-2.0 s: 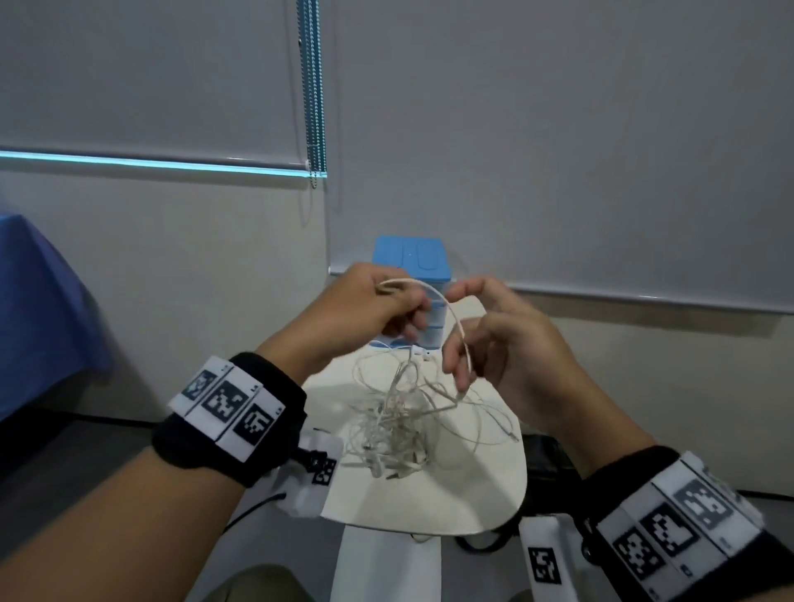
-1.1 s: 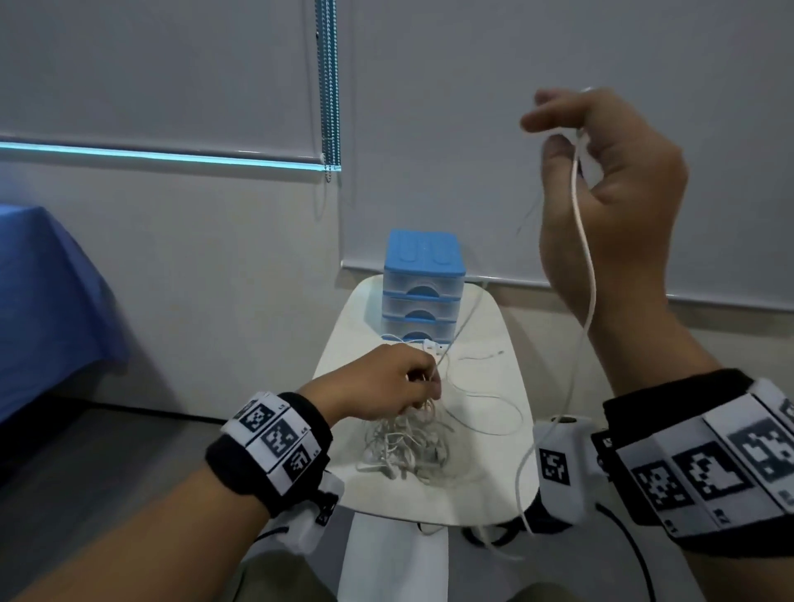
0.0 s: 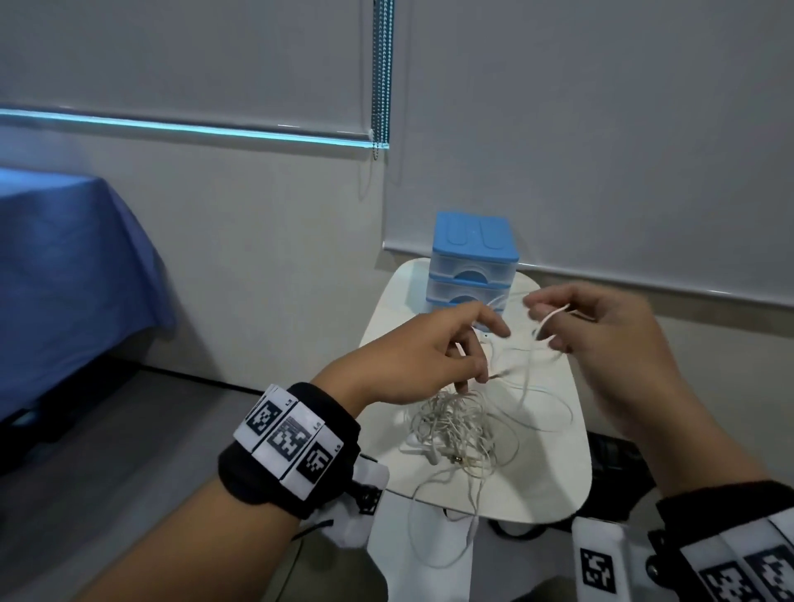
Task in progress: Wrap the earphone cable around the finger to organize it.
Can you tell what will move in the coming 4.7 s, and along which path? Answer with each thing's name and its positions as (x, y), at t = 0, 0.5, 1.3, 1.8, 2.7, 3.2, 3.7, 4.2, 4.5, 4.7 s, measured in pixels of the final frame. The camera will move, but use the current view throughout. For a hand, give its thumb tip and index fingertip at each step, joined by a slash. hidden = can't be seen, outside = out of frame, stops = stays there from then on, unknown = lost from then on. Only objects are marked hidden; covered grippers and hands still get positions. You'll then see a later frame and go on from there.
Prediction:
tangled bundle of white earphones: (454, 428) (460, 437) (451, 440) (453, 449) (483, 426) (460, 426) (468, 435) (481, 412) (482, 392) (476, 386)
left hand: (481, 361)/(502, 343) (449, 396)/(473, 413) (466, 421)/(478, 408) (466, 405)/(465, 418) (480, 409)/(485, 413) (470, 406)/(465, 412) (478, 411)/(481, 415) (483, 393)/(490, 393) (476, 378)/(489, 370) (466, 375)/(485, 364)
right hand: (535, 313)/(527, 307) (599, 405)/(562, 396) (467, 448)/(485, 460) (482, 456)/(494, 464) (573, 295)/(569, 317) (512, 378)/(534, 350) (501, 406)/(520, 396) (509, 368)/(513, 381) (517, 357)/(517, 371) (513, 358)/(515, 374)

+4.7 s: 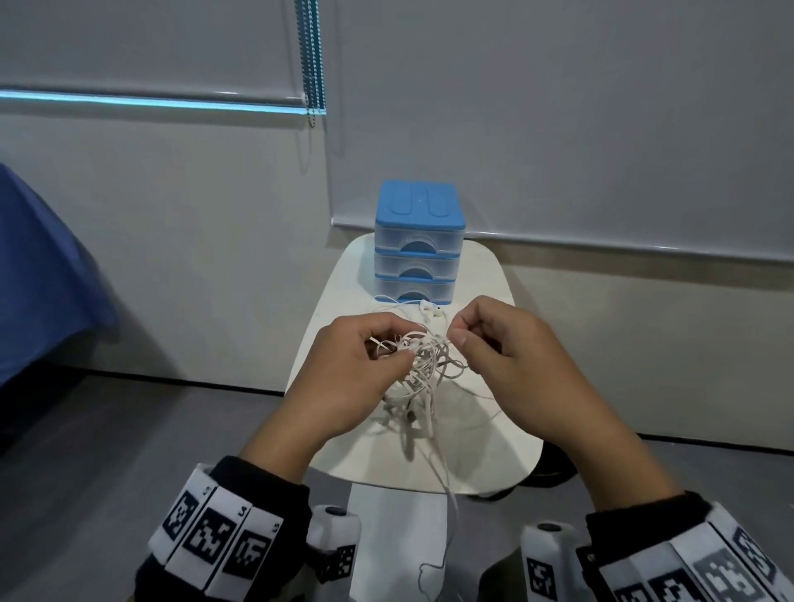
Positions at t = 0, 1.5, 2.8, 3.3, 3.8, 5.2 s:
tangled bundle of white earphones: (419, 364) (414, 368) (385, 393) (393, 387) (392, 389) (419, 359)
left hand: (409, 353)/(427, 340) (413, 357)/(428, 337) (382, 352)/(391, 337) (395, 354)/(392, 333) (398, 384)/(406, 349) (418, 337)/(430, 326)
right hand: (455, 331)/(458, 347) (446, 333)/(444, 346) (469, 351)/(468, 341) (416, 450)/(420, 407) (488, 370)/(479, 376) (440, 346)/(455, 365)

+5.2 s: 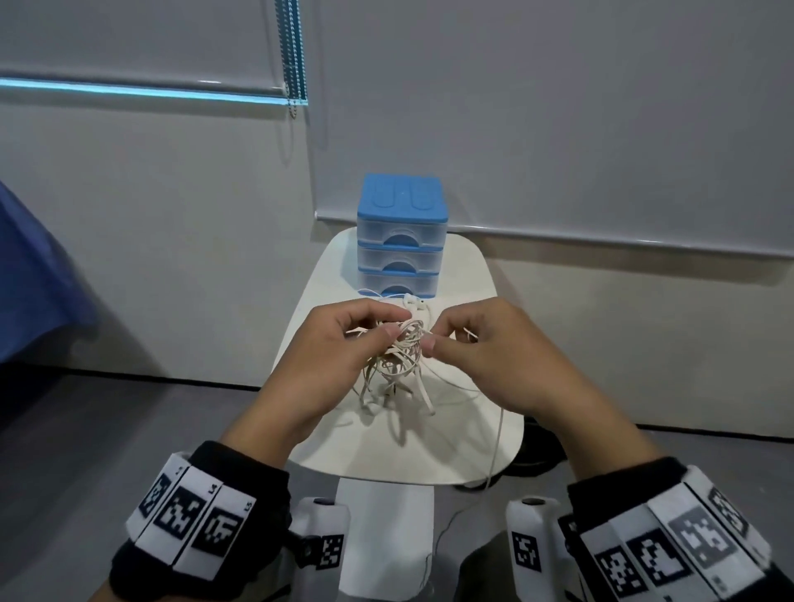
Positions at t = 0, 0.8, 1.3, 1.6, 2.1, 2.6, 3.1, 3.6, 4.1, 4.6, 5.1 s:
tangled bundle of white earphones: (399, 351) (393, 361) (395, 352) (395, 375) (399, 348) (393, 333) (403, 338) (399, 351) (398, 344) (398, 361) (389, 366)
left hand: (398, 330)/(411, 318) (395, 324)/(397, 344) (404, 339)/(407, 314) (407, 333)/(413, 337) (413, 342)/(411, 319) (409, 336)/(404, 300) (409, 329)/(411, 304) (400, 336)/(417, 321) (402, 314)/(406, 325) (405, 335)/(407, 335) (398, 342)/(401, 336)
right hand: (420, 338)/(435, 357) (434, 322)/(435, 345) (402, 326)/(418, 351) (414, 330)/(419, 348) (422, 320)/(425, 335) (426, 312)/(428, 324) (429, 317)/(430, 326) (431, 325)/(443, 336) (423, 348)/(422, 351) (428, 336)/(432, 341) (431, 326)/(425, 332)

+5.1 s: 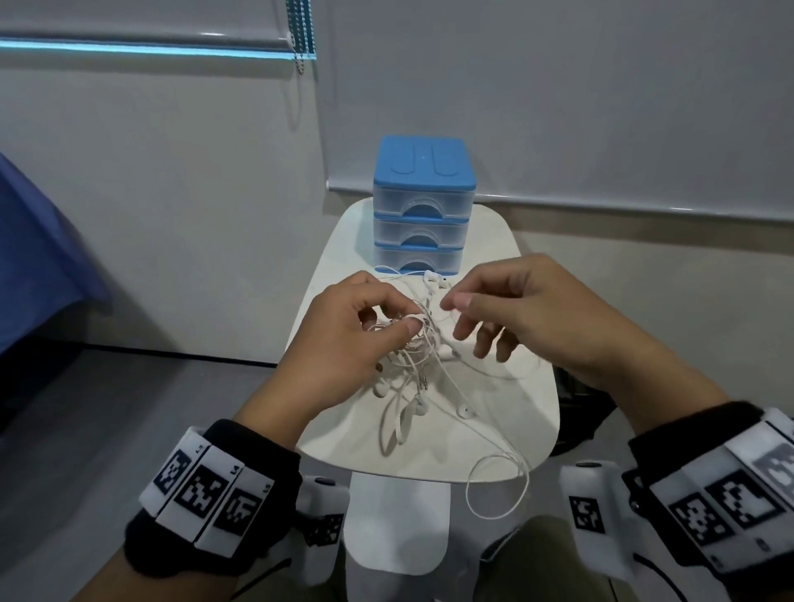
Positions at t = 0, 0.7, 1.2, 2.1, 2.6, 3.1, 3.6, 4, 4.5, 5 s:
tangled bundle of white earphones: (409, 351) (405, 351) (419, 353) (417, 343) (434, 349) (423, 335) (429, 348) (431, 354) (433, 354) (421, 349)
left hand: (419, 325)/(423, 318) (401, 298)/(409, 295) (433, 328)/(426, 328) (397, 294)/(408, 292) (433, 318)/(423, 304) (411, 313)/(403, 300) (431, 311)/(412, 307) (427, 313)/(417, 312) (434, 297)/(434, 294) (409, 284)/(425, 289)
right hand: (457, 308)/(450, 314) (422, 355)/(436, 343) (444, 311)/(451, 318) (429, 330)/(444, 338) (444, 322)/(451, 329) (434, 313)/(452, 314) (444, 325)/(464, 319) (438, 332)/(466, 325) (428, 305)/(459, 324) (444, 317)/(446, 307)

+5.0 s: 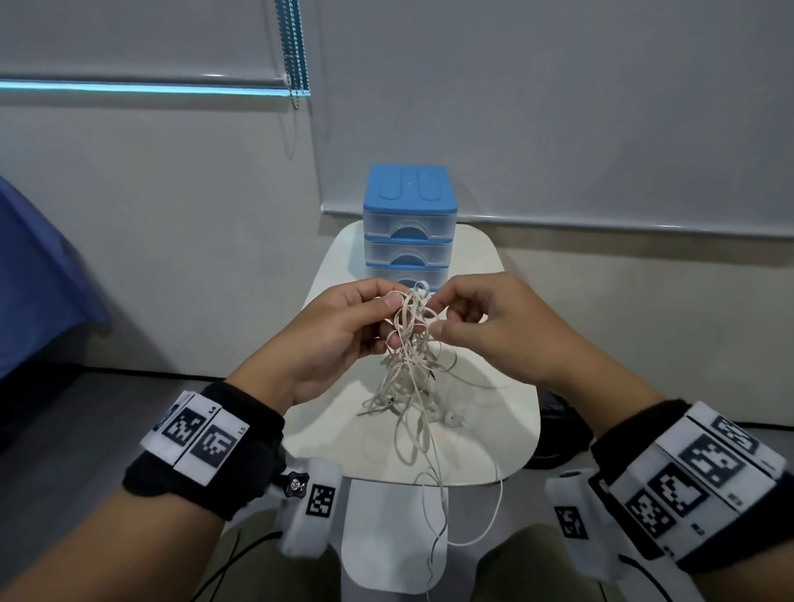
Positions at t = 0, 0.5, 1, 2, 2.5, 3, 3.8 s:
tangled bundle of white earphones: (409, 360) (414, 362) (413, 367) (411, 368) (415, 368) (408, 367) (399, 345)
left hand: (397, 300)/(412, 304) (410, 306)/(421, 307) (414, 316)/(409, 309) (416, 319)/(421, 312) (416, 314)/(426, 309) (405, 315)/(409, 310) (403, 305)/(406, 289)
right hand: (430, 330)/(432, 321) (434, 323)/(440, 309) (429, 312)/(437, 316) (435, 285)/(442, 294) (450, 298)/(454, 305) (430, 293)/(433, 294) (426, 277)/(426, 273)

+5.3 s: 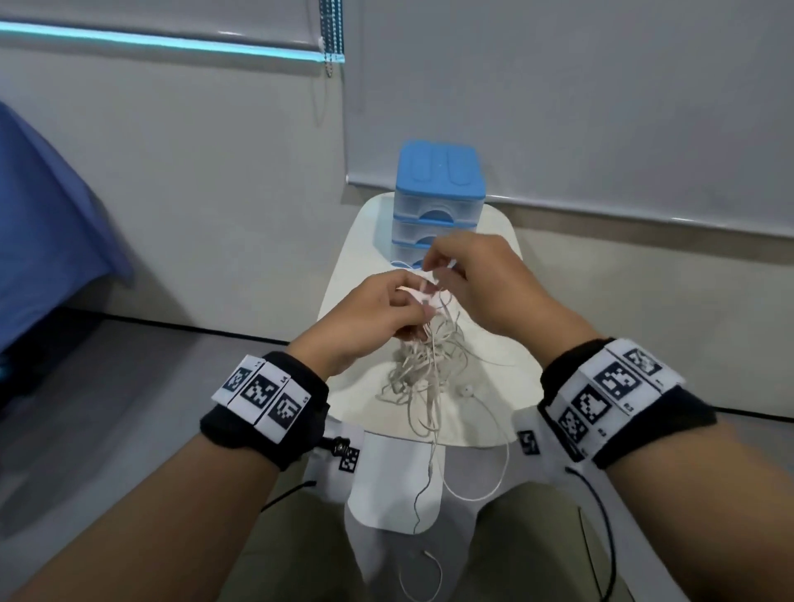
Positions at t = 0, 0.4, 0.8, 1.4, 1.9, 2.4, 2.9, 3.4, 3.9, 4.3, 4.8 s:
tangled bundle of white earphones: (426, 354) (417, 367) (418, 358) (410, 352) (406, 362) (408, 361) (418, 341) (413, 355) (408, 376) (413, 382) (413, 382)
single white earphone cable: hidden hidden hidden hidden (470, 301) (482, 227) (462, 196) (506, 247) (496, 259) (505, 254) (485, 245)
left hand: (431, 311)/(431, 297) (424, 311)/(410, 258) (416, 303)/(405, 258) (407, 290)/(409, 259) (410, 310)/(421, 291) (426, 307)/(425, 307) (424, 292)/(428, 301) (451, 287)/(445, 275) (431, 297)/(447, 287) (423, 301)/(440, 280) (487, 251)/(502, 273)
right hand: (441, 270)/(430, 272) (428, 330)/(449, 341) (442, 348)/(438, 314) (433, 332)/(451, 334) (479, 253)/(478, 268) (486, 226)/(481, 240) (471, 196)/(462, 213) (525, 225)/(521, 223) (505, 217)/(499, 220) (499, 192)/(492, 209) (497, 194)/(489, 192)

